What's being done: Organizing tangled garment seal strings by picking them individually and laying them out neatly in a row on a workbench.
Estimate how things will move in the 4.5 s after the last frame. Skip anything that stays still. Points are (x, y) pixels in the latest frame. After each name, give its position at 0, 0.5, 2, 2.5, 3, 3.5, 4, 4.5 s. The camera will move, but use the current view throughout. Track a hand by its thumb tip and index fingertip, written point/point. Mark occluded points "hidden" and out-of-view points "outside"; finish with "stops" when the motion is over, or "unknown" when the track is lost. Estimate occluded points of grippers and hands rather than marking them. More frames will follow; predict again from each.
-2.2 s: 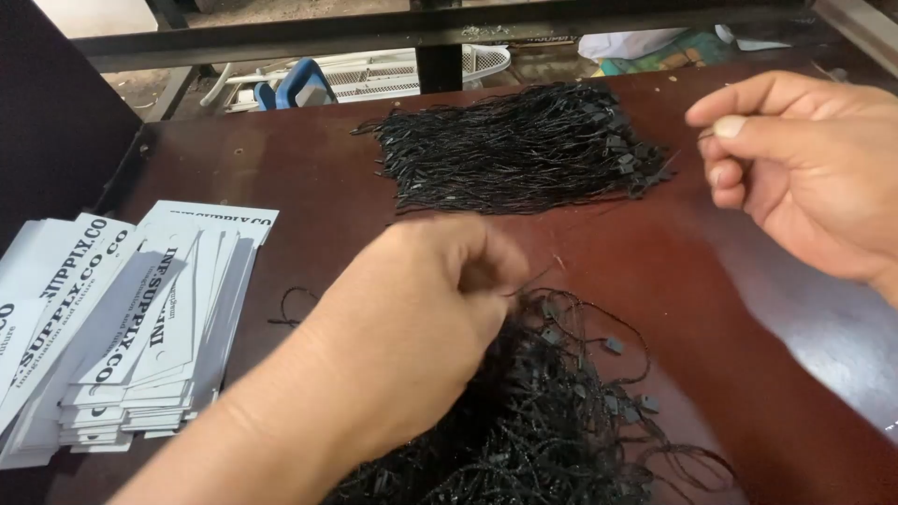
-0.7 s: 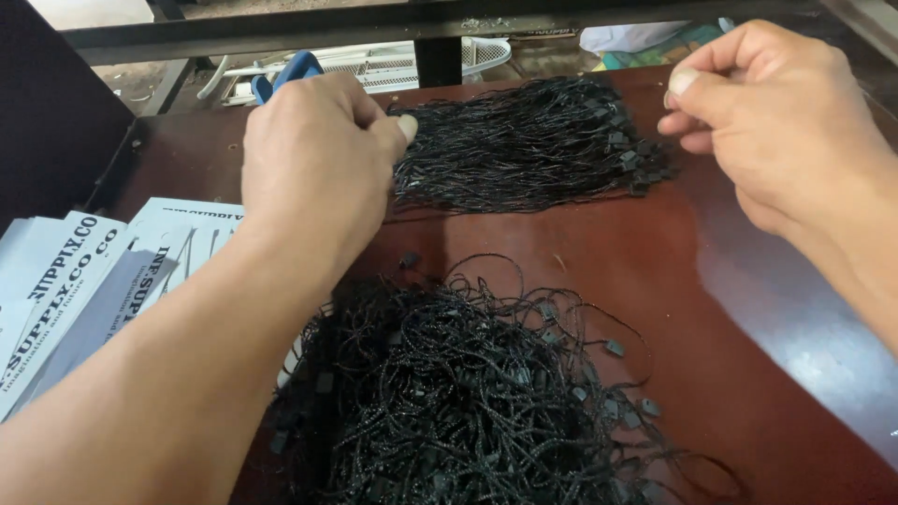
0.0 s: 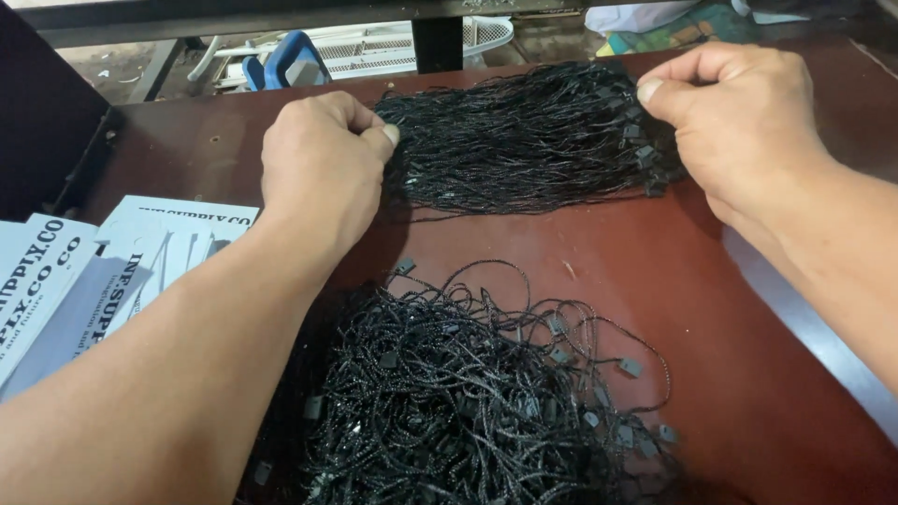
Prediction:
black seal string: hidden hidden (634, 274) (602, 166) (521, 116) (522, 121) (523, 117) hidden
left hand: (385, 132)/(385, 152) (388, 136)/(389, 152) (668, 277)/(604, 167) (468, 201)/(484, 224) (382, 131)/(385, 155) (390, 130)/(393, 152) (385, 131)/(398, 146) (497, 240)/(515, 259)
right hand: (645, 92)/(641, 87) (635, 96)/(633, 93) (632, 258)/(648, 223) (729, 114)/(733, 104) (656, 89)/(655, 91) (650, 96)/(647, 102) (655, 94)/(649, 86) (569, 310)/(549, 305)

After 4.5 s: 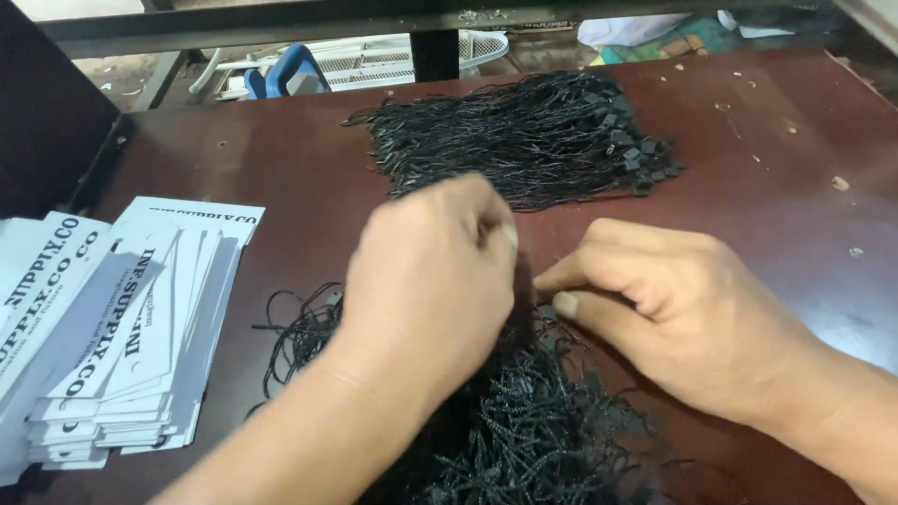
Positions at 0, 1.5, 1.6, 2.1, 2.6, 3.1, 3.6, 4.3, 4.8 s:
black seal string: hidden (603, 246) (627, 235) (598, 209) (537, 169) (524, 94) (513, 117) hidden hidden
left hand: (490, 232)/(507, 250) (656, 275)/(640, 221) (636, 254)/(634, 245) (494, 250)/(502, 265) (399, 177)/(403, 213) (378, 121)/(386, 141) (381, 146)/(390, 160) (402, 202)/(422, 210) (419, 259)/(394, 262)
right hand: (558, 298)/(540, 294) (597, 225)/(620, 209) (613, 196)/(645, 175) (703, 157)/(700, 161) (681, 141)/(685, 141) (656, 53)/(660, 53) (630, 84)/(633, 85) (574, 252)/(550, 252) (597, 256)/(579, 255)

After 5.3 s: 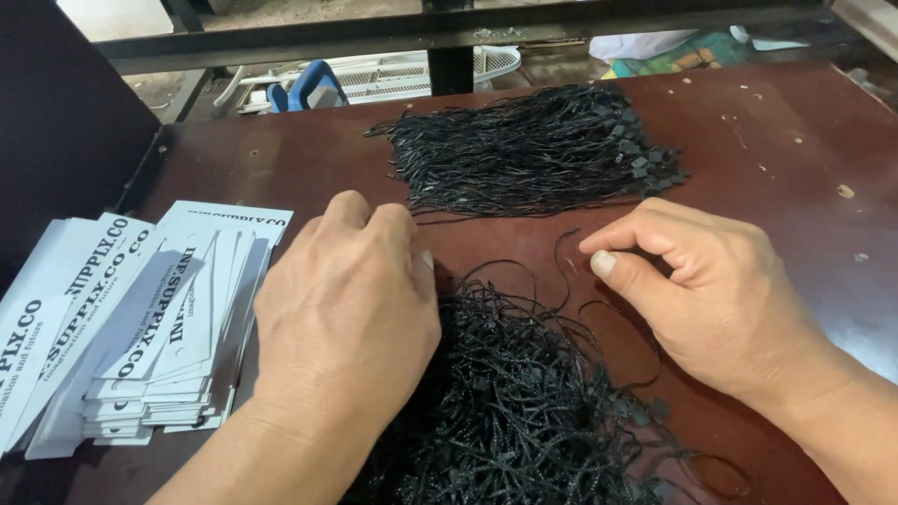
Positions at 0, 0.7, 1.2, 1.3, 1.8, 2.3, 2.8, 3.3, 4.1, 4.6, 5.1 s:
black seal string: hidden hidden hidden hidden (605, 313) (613, 227) (619, 186) (531, 125) (525, 146) hidden hidden
left hand: (422, 252)/(391, 267) (525, 179)/(520, 231) (456, 226)/(461, 249) (467, 225)/(462, 221) (493, 266)/(492, 279) (585, 243)/(567, 290) (534, 215)/(553, 234) (396, 147)/(411, 163) (412, 165)/(417, 174) (457, 184)/(477, 179) (522, 275)/(532, 290)
right hand: (606, 258)/(590, 257) (600, 241)/(587, 206) (569, 321)/(569, 336) (602, 290)/(585, 268) (623, 284)/(623, 294) (648, 198)/(655, 190) (709, 137)/(699, 115) (663, 94)/(661, 111) (633, 117)/(629, 118) (613, 262)/(597, 258) (629, 371)/(614, 346)

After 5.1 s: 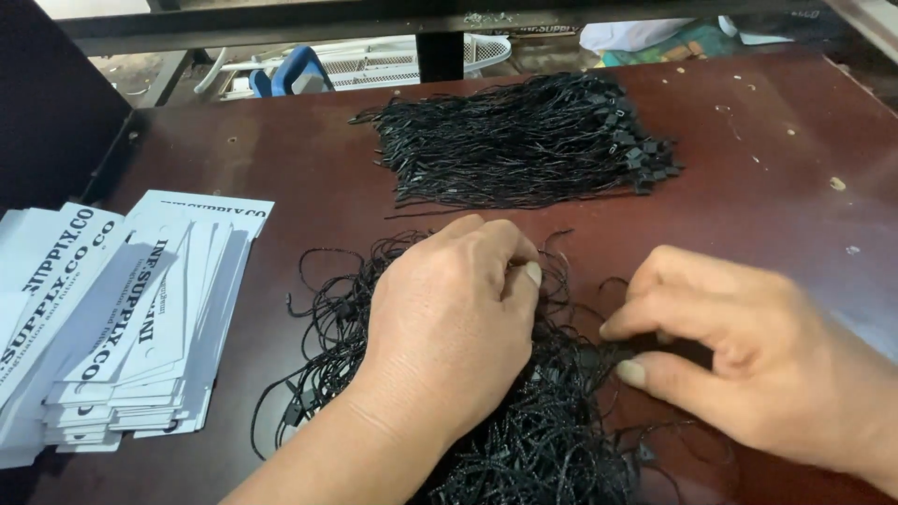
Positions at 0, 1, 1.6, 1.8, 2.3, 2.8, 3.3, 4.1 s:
black seal string: hidden (620, 355) (633, 358) (617, 370) (639, 348) (658, 221) (579, 202) (533, 141)
left hand: (515, 269)/(525, 285) (516, 274)/(522, 290) (516, 269)/(524, 279) (517, 269)/(524, 279) (515, 268)/(529, 276) (640, 236)/(630, 267) (467, 224)/(471, 269) (369, 151)/(382, 187)
right hand: (624, 368)/(608, 342) (650, 322)/(669, 349) (670, 324)/(679, 339) (635, 368)/(628, 344) (676, 277)/(648, 286) (680, 142)/(657, 121) (695, 177)/(681, 161) (691, 116)/(684, 126)

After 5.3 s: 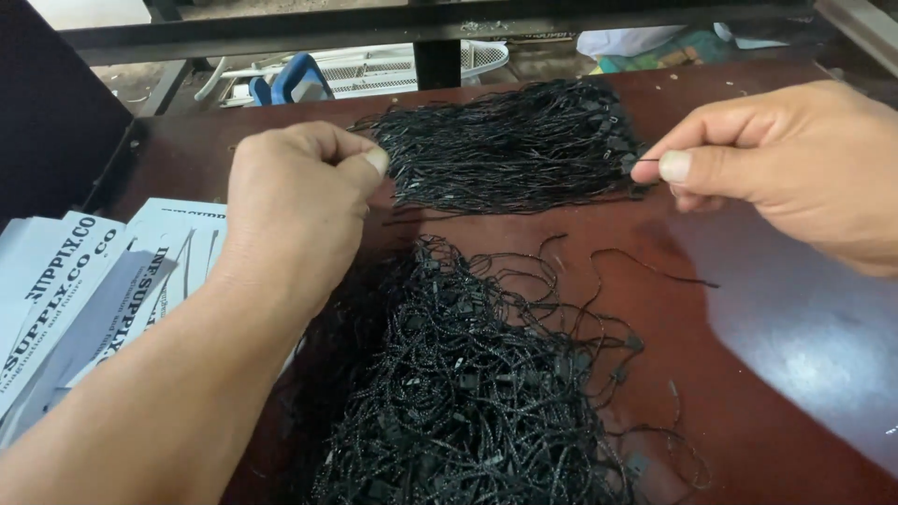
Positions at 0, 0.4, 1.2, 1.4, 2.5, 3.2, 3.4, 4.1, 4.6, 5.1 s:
black seal string: (516, 160) (514, 144) (517, 138) hidden hidden hidden hidden hidden hidden hidden
black seal string: hidden hidden hidden hidden hidden (604, 293) (610, 258) (593, 247) (610, 205) (562, 165)
left hand: (378, 159)/(387, 180) (375, 164)/(386, 156) (387, 160)/(396, 160) (379, 156)/(390, 153) (489, 253)/(489, 273) (594, 258)/(580, 219) (613, 266)/(609, 278) (502, 243)/(512, 288) (493, 237)/(467, 299) (402, 166)/(402, 220)
right hand: (663, 162)/(639, 171) (643, 123)/(643, 123) (635, 119)/(636, 119) (670, 108)/(664, 95) (629, 323)/(624, 307) (630, 255)/(624, 232) (612, 226)/(616, 223) (683, 249)/(666, 243) (760, 151)/(763, 146) (748, 151)/(754, 146)

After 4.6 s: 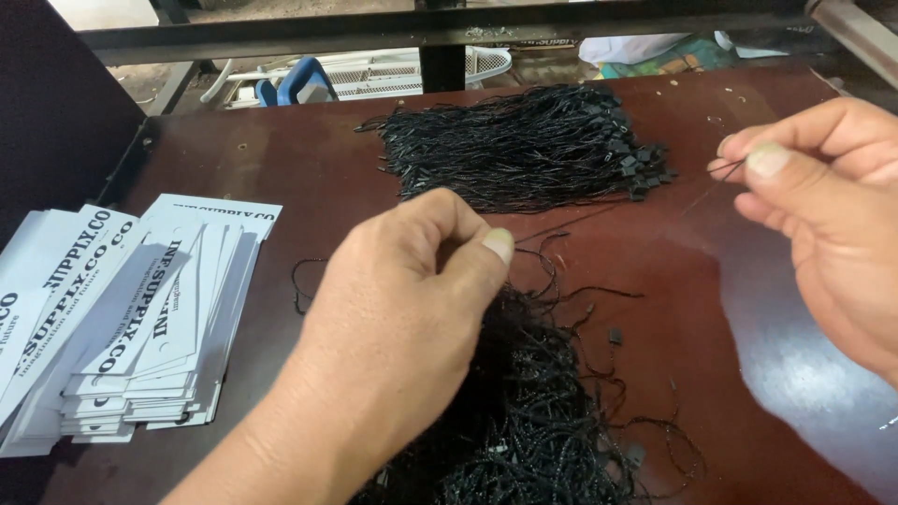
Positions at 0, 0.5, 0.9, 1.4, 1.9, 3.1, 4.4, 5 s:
black seal string: (610, 206) (564, 167) (563, 224) (549, 203) (525, 118) hidden hidden hidden
left hand: (497, 234)/(472, 293) (411, 165)/(410, 217) (477, 205)/(448, 260) (416, 167)/(417, 217) (386, 123)/(398, 138) (413, 126)/(409, 122) (546, 246)/(531, 260) (585, 412)/(550, 305)
right hand: (755, 157)/(758, 152) (743, 156)/(749, 151) (687, 238)/(667, 174) (679, 216)/(655, 231) (654, 107)/(666, 103) (627, 169)/(610, 155) (639, 357)/(617, 350) (657, 335)/(661, 356)

